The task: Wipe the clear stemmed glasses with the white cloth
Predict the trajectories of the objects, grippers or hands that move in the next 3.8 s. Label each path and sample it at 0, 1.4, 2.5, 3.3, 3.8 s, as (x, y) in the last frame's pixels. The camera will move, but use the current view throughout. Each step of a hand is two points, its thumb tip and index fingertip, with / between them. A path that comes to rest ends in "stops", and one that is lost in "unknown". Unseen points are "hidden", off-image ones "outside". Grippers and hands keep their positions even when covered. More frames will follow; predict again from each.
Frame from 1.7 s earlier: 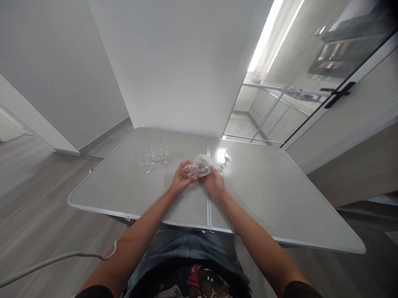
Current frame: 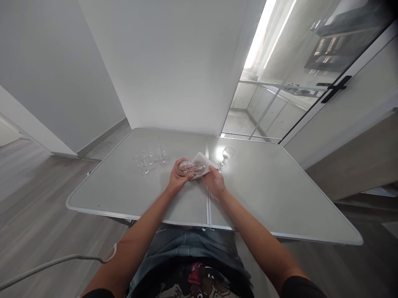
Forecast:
white cloth: (201, 164) hidden (209, 172) (190, 168) (216, 189)
clear stemmed glass: (188, 169) (179, 164) (180, 166) (191, 176) (186, 170)
left hand: (193, 175)/(186, 160) (184, 165)/(174, 157) (186, 167)/(177, 157) (188, 172)/(191, 169) (184, 168)/(184, 159)

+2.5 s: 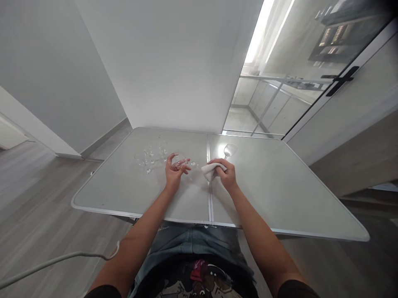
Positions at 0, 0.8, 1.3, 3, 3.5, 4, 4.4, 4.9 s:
white cloth: (211, 170) (192, 166) (218, 186) (238, 170) (238, 172) (238, 173) (239, 173) (251, 176)
clear stemmed glass: (182, 164) (193, 174) (188, 168) (239, 156) (239, 155) (240, 155) (238, 160) (237, 158)
left hand: (188, 165)/(178, 155) (190, 170)/(192, 167) (185, 167)/(185, 157) (190, 165)/(189, 175) (190, 165)/(189, 175) (190, 165)/(188, 176) (185, 167)/(184, 176) (152, 168)/(136, 167)
right hand: (215, 166)/(210, 165) (201, 180)/(198, 180) (211, 168)/(200, 171) (234, 160)/(234, 161) (234, 161)/(233, 162) (234, 162)/(234, 163) (234, 163)/(235, 162) (246, 163)/(247, 163)

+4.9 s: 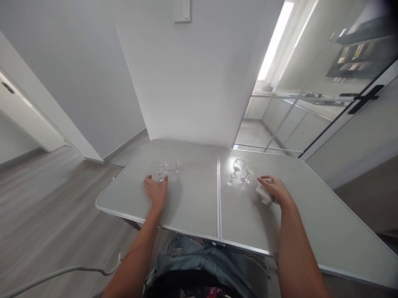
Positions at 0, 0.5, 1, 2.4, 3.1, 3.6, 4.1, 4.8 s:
white cloth: (264, 194) (228, 187) (221, 168) (216, 182) stops
clear stemmed glass: (156, 175) (157, 170) (211, 176) (212, 184) stops
left hand: (166, 177)/(153, 176) (164, 173)/(158, 172) (204, 181)/(203, 175) (208, 188)/(208, 182) (206, 185)/(206, 180) (207, 188)/(206, 183) (206, 187)/(205, 183) (207, 189)/(206, 186)
right hand: (259, 179)/(260, 180) (241, 177)/(236, 179) (230, 169)/(223, 172) (222, 178)/(223, 183) (222, 174)/(224, 179) (221, 180)/(222, 184) (220, 178)/(221, 182) (220, 183)/(221, 185)

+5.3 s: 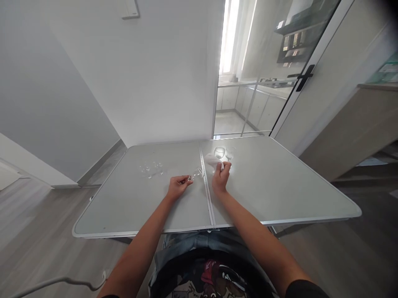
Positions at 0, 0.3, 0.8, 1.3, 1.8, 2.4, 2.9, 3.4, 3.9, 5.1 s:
white cloth: (215, 163) (200, 166) (200, 176) (199, 177) (197, 178) (205, 178) (199, 165) (198, 172) (192, 169) (196, 162)
left hand: (192, 181)/(191, 179) (190, 180)/(189, 177) (192, 183)/(191, 180) (194, 184)/(194, 180) (189, 179)/(189, 187) (194, 184)/(193, 179) (187, 178)/(188, 175) (194, 187)/(195, 187) (191, 184)/(186, 188) (188, 175)/(187, 180)
right hand: (218, 164)/(218, 166) (205, 167)/(207, 171) (201, 170)/(205, 174) (203, 170)/(206, 175) (200, 181)/(202, 184) (205, 168)/(209, 172) (207, 172)/(210, 175) (207, 166)/(208, 171) (195, 189)/(191, 191) (191, 179)/(190, 180)

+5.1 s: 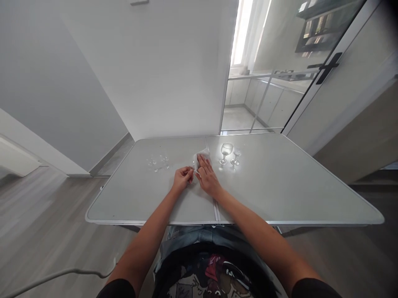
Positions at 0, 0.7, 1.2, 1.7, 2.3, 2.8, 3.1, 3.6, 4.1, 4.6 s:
white cloth: (203, 157) (205, 169) (199, 164) (198, 169) (200, 176) (196, 168) (200, 178) (195, 170) (199, 176) (197, 173)
clear stemmed glass: (198, 165) (203, 173) (197, 166) (193, 166) (190, 168) stops
left hand: (194, 170)/(193, 175) (200, 178)/(199, 178) (195, 171)/(196, 170) (193, 169)/(193, 177) (190, 171)/(190, 161) (189, 170)/(185, 160) stops
right hand: (197, 174)/(195, 175) (211, 158)/(210, 166) (205, 164)/(204, 168) (196, 172)/(201, 174) (201, 173)/(197, 170) (197, 178)/(195, 178) (199, 170)/(196, 172) (198, 181)/(194, 181) (199, 171)/(196, 172) (196, 178)/(195, 179)

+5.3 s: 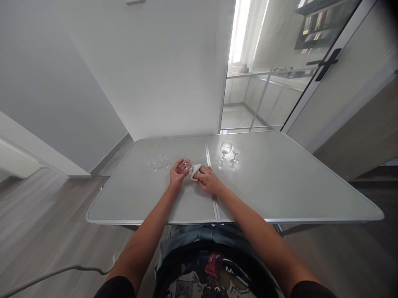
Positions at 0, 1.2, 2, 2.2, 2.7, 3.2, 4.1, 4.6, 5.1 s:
white cloth: (196, 171) (203, 165) (202, 164) (199, 170) (198, 169) (196, 170) (201, 169) (203, 166) (204, 166)
right hand: (195, 180)/(193, 181) (207, 163)/(208, 161) (207, 162)/(204, 160) (204, 165)/(201, 164) (203, 166)/(200, 162) (202, 167)/(199, 164) (204, 166)/(201, 160) (207, 164)/(203, 158) (207, 164)/(202, 157)

